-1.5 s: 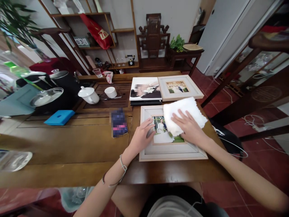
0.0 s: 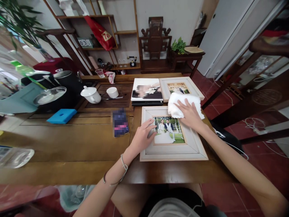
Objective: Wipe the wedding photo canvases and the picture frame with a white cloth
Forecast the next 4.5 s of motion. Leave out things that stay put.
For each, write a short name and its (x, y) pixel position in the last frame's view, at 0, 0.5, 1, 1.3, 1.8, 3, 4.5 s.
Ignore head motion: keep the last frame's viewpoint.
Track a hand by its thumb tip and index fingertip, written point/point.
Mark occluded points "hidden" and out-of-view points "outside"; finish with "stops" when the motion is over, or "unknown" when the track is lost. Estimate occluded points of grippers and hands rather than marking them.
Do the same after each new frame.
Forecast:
white cloth: (185, 105) (188, 164) (181, 111) (186, 156) (179, 118) (186, 154) (186, 140)
right hand: (183, 116)/(174, 103) (199, 180)/(171, 157) (180, 123)/(167, 110) (198, 173)/(167, 151) (181, 133)/(167, 118) (189, 167)/(165, 152) (190, 151)/(170, 138)

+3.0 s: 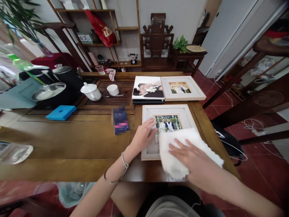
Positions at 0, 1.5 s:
white cloth: (187, 153) (187, 139)
right hand: (190, 167)/(166, 151) (190, 151)/(171, 137)

